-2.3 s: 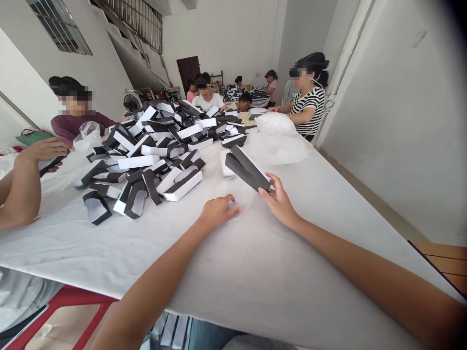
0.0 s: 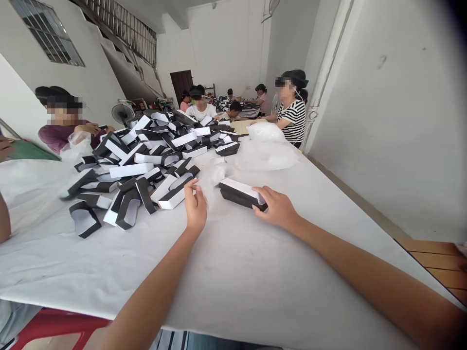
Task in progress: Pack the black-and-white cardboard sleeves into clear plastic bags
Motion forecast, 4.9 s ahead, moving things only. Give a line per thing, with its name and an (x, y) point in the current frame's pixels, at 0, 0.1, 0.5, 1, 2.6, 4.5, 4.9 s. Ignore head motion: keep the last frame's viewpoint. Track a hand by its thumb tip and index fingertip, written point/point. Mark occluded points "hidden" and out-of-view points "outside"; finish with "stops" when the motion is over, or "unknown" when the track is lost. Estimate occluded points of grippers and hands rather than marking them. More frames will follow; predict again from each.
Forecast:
nested pair of black-and-white cardboard sleeves: (242, 194) (245, 193) (231, 202) (216, 190) (219, 180) (207, 181) (207, 181)
clear plastic bag: (212, 178) (214, 178) (214, 185) (222, 184) (228, 189) hidden (218, 205)
black-and-white cardboard sleeve: (176, 193) (176, 193) (176, 193) (176, 193) (176, 193) (179, 198) (216, 181)
left hand: (201, 187)/(199, 182) (216, 194)/(209, 186) (219, 199)/(221, 204) (232, 210)/(234, 213) (228, 209)/(225, 190) unknown
right hand: (257, 206)/(254, 192) (257, 205)/(255, 191) (245, 208)/(242, 200) (230, 203)/(233, 199) (229, 201)/(230, 194) (181, 201)/(164, 193) (225, 179)/(237, 162)

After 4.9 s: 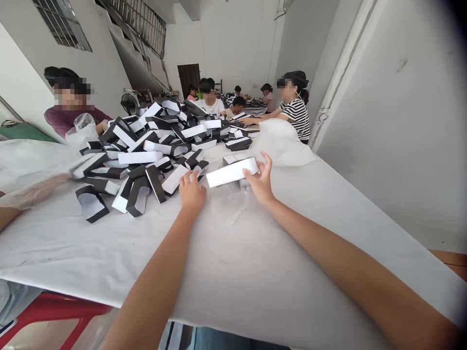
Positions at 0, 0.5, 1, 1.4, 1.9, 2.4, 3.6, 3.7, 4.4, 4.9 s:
clear plastic bag: (235, 193) (235, 193) (235, 193) (235, 193) (235, 193) (235, 193) (234, 187) (234, 186) (246, 183) (242, 173)
black-and-white cardboard sleeve: (231, 172) (225, 183) (247, 155) (249, 159) (243, 158) (230, 164) (252, 165) (253, 165) (247, 198) (226, 168)
black-and-white cardboard sleeve: (197, 171) (196, 178) (201, 159) (233, 164) (228, 163) (218, 163) (244, 168) (245, 168) (244, 205) (222, 172)
left hand: (202, 186)/(201, 174) (196, 191)/(186, 181) (197, 179)/(188, 165) (224, 187)/(226, 168) (227, 179)/(231, 174) (221, 176)/(221, 170) (239, 207)/(237, 195) (235, 205)/(236, 202) (247, 192)/(249, 191) (261, 204)/(261, 206)
right hand: (244, 169)/(257, 152) (233, 189)/(235, 181) (247, 172)/(247, 174) (240, 171)/(243, 180) (235, 179)/(239, 167) (233, 183)/(236, 165) unknown

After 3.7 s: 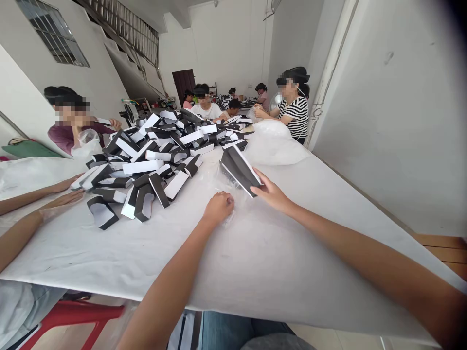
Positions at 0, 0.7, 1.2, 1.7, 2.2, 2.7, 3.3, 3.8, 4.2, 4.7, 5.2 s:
clear plastic bag: (230, 189) (238, 185) (235, 177) (241, 179) (246, 178) (251, 178) stops
black-and-white cardboard sleeve: (246, 168) (243, 198) (223, 172) (220, 169) stops
black-and-white cardboard sleeve: (238, 172) (239, 204) (219, 176) (222, 174) stops
black-and-white cardboard sleeve: (176, 185) (176, 185) (176, 185) (177, 181) (171, 177) (227, 169) (228, 178) (226, 179) (226, 184) (235, 174) (230, 174)
black-and-white cardboard sleeve: (159, 190) (159, 190) (159, 190) (159, 186) (158, 186) (242, 177) (237, 199) (237, 192) (252, 165) (252, 167) (245, 167)
left hand: (233, 205)/(234, 203) (241, 193)/(244, 192) (254, 203)/(256, 205) (182, 195)/(174, 183) (170, 189)/(166, 187) (221, 191)/(226, 179) (219, 200)/(229, 186) (216, 195)/(216, 173) (215, 190)/(214, 190) (234, 193)/(226, 189) (234, 189)/(229, 177)
right hand: (251, 187)/(252, 166) (254, 213)/(248, 194) (224, 185)/(228, 173) (249, 202)/(239, 203) (247, 207)/(238, 211) (266, 183)/(266, 169) (247, 207)/(242, 193) (250, 191)/(246, 194) (259, 178)/(254, 179) (246, 188)/(247, 182) (246, 191)/(245, 181)

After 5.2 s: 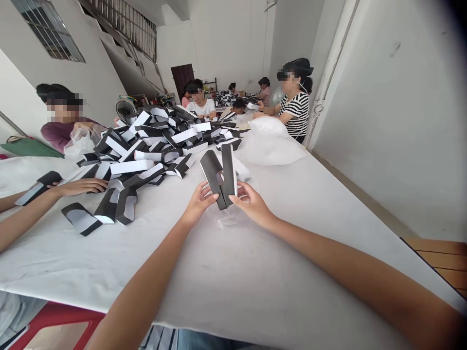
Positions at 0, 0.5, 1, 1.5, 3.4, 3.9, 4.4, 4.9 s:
clear plastic bag: (233, 203) (233, 203) (233, 203) (222, 183) (202, 181) (204, 180) (202, 177) (209, 182)
black-and-white cardboard sleeve: (214, 178) (216, 180) (235, 167) (257, 215) (193, 186) stops
black-and-white cardboard sleeve: (228, 172) (227, 175) (243, 162) (259, 207) (195, 182) (194, 181) stops
left hand: (218, 194)/(215, 180) (222, 198)/(221, 185) (226, 197)/(222, 194) (219, 202)/(222, 193) (207, 205)/(210, 202) (211, 208)/(215, 206) (208, 202)/(213, 192) (207, 211)/(223, 207)
right hand: (230, 197)/(232, 184) (230, 200)/(234, 175) (242, 181)/(248, 163) (275, 227)/(261, 206) (207, 204)/(207, 206) unknown

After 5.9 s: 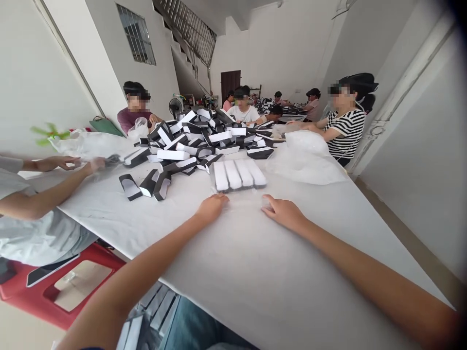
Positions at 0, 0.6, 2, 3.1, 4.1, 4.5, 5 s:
left hand: (218, 207)/(229, 204) (205, 219)/(212, 206) (203, 220)/(214, 209) (228, 215)/(237, 205) (206, 206)/(214, 198) (203, 204)/(214, 197) (209, 204)/(214, 195)
right hand: (266, 208)/(263, 202) (282, 206)/(278, 211) (279, 218)/(265, 214) (254, 211)/(242, 204) (283, 212)/(273, 199) (288, 213)/(272, 204) (280, 209)/(270, 201)

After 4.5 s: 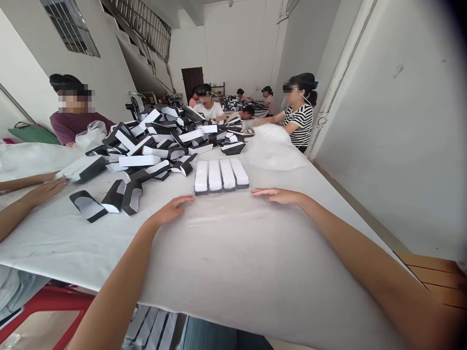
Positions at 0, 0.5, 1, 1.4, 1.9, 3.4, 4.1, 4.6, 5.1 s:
left hand: (184, 210)/(194, 201) (190, 208)/(195, 198) (188, 214)/(193, 197) (189, 207)/(198, 200) (198, 215)/(201, 199) (198, 195)/(200, 193) (188, 203)/(194, 198) (229, 223)/(232, 202) (228, 221)/(229, 204)
right hand: (268, 202)/(253, 196) (260, 200)/(250, 194) (266, 207)/(252, 194) (264, 205)/(252, 194) (256, 198)/(249, 186) (256, 188)/(255, 194) (255, 198)/(251, 197) (227, 220)/(219, 201) (228, 217)/(225, 201)

